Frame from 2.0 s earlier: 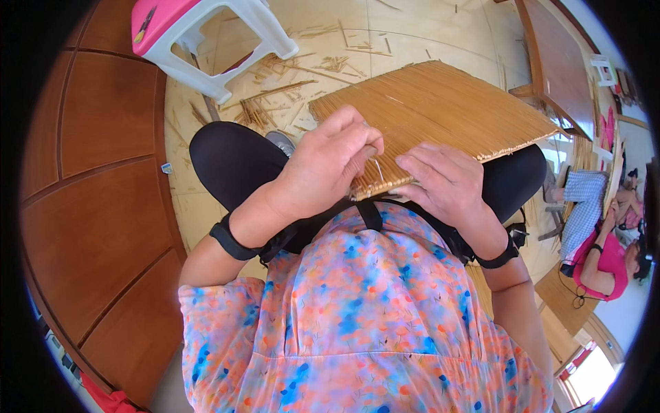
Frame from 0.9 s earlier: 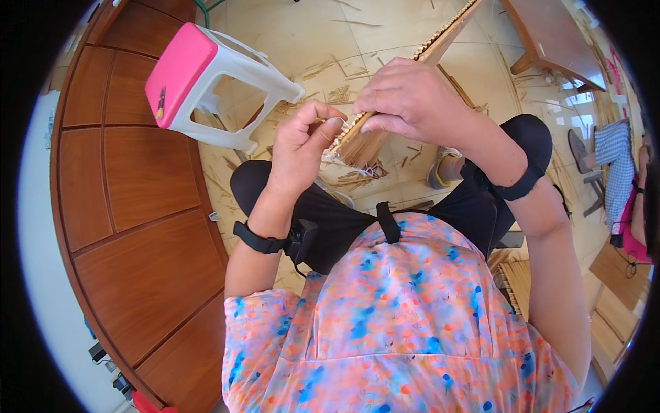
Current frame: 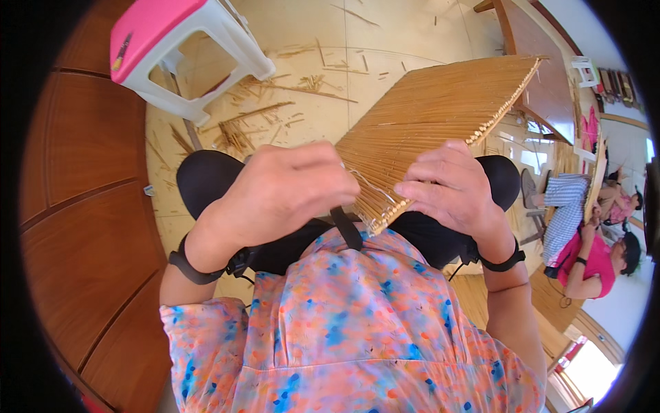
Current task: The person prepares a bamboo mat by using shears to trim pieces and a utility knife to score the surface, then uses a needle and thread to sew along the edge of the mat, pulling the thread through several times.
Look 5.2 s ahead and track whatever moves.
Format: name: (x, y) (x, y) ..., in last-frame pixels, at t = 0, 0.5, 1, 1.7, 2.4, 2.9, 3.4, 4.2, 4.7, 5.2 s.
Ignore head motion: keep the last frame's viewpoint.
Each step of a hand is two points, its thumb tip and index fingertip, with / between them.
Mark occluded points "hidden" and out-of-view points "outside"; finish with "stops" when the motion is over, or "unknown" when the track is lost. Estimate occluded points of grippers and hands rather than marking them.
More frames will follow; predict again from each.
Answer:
bamboo mat: (428, 122) (422, 132) (419, 138) (419, 139) (439, 111) (430, 93) (429, 87) stops
needle with white thread: (373, 188) (394, 214) (390, 221) (387, 220) (362, 176) (320, 142) (317, 140) (315, 140) (320, 117) (314, 115)
left hand: (338, 190)/(342, 182) (349, 201)/(378, 199) (350, 211)/(376, 206) (349, 213)/(375, 206) (321, 155)/(351, 157) (287, 129)/(324, 127) (283, 129)/(318, 125) (292, 144)/(319, 137) (293, 139)/(323, 138) (298, 137)/(322, 132)
right hand: (406, 205)/(401, 188) (420, 225)/(417, 211) (415, 229)/(411, 218) (419, 228)/(413, 221) (398, 186)/(384, 176) (359, 156)/(359, 147) (354, 149)/(357, 140) (352, 147)/(358, 138) (348, 141)/(352, 134) (348, 141)/(355, 134)

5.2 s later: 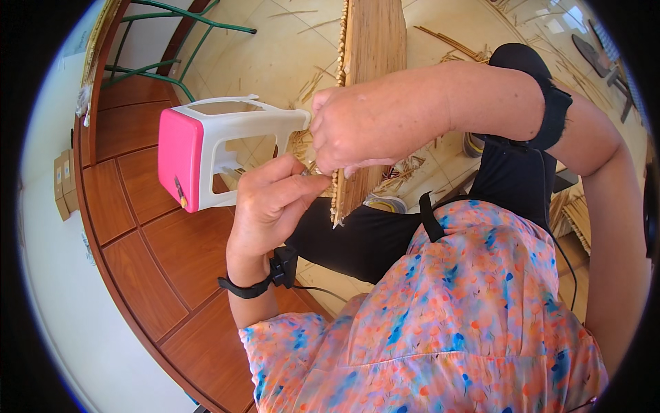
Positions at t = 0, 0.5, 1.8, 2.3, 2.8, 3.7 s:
bamboo mat: (373, 67) (374, 65) (363, 74) (367, 73) (367, 67) (343, 55)
needle with white thread: (312, 170) (314, 169) (325, 184) (328, 181) (287, 170) (323, 154)
left hand: (316, 191)/(324, 181) (319, 189)/(321, 181) (303, 190)/(304, 186) (319, 185)/(308, 182) (268, 190)/(262, 179) (379, 204)/(382, 199)
right hand: (350, 170)/(353, 159) (349, 169)/(351, 158) (351, 178)/(352, 164) (349, 178)/(352, 161) (337, 166)/(325, 158) (283, 120)/(274, 116)

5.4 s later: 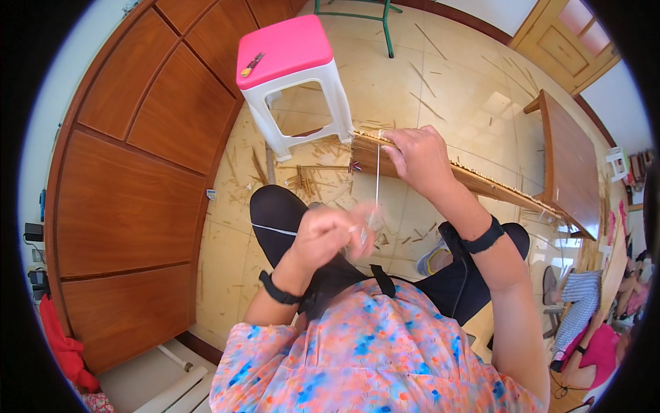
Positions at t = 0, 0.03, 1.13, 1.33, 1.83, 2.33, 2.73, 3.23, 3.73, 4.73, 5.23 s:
bamboo mat: (454, 178) (454, 177) (396, 180) (394, 179) (394, 179) (396, 178) (398, 179) (399, 177) (398, 176) (409, 158) (400, 164)
needle with white thread: (377, 181) (376, 189) (360, 285) (360, 281) (333, 216) (357, 210) (363, 222) (363, 217) (365, 216) (376, 195) (374, 219)
left hand: (349, 234)/(356, 242) (340, 240)/(348, 251) (352, 297)/(354, 297) (351, 294)/(357, 292) (349, 239)/(344, 205) (352, 235)/(357, 205) (355, 239)/(361, 219) (360, 235)/(362, 217) (365, 232)/(363, 216) (368, 204)/(375, 202) (364, 229)/(369, 220)
right hand: (386, 149)/(386, 138) (386, 150)/(386, 138) (379, 238)/(369, 214) (376, 239)/(368, 213) (381, 240)/(367, 215) (384, 236)/(375, 215) (385, 239)/(377, 218) (387, 236)/(379, 218) (387, 233)/(377, 212) (390, 184)/(386, 167) (392, 206)/(379, 188)

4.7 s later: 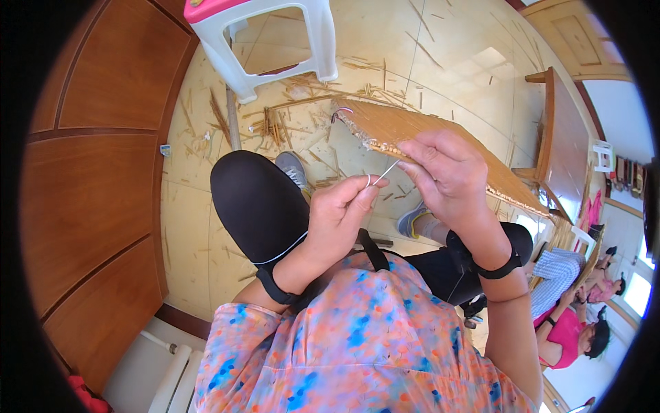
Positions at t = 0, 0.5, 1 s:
bamboo mat: (438, 139) (422, 142) (412, 134)
needle with white thread: (382, 176) (376, 206) (371, 213)
left hand: (371, 188)/(380, 184) (362, 217)/(370, 208) (356, 223)/(368, 209)
right hand: (405, 167)/(406, 147) (403, 195)/(393, 173) (406, 198)/(403, 175)

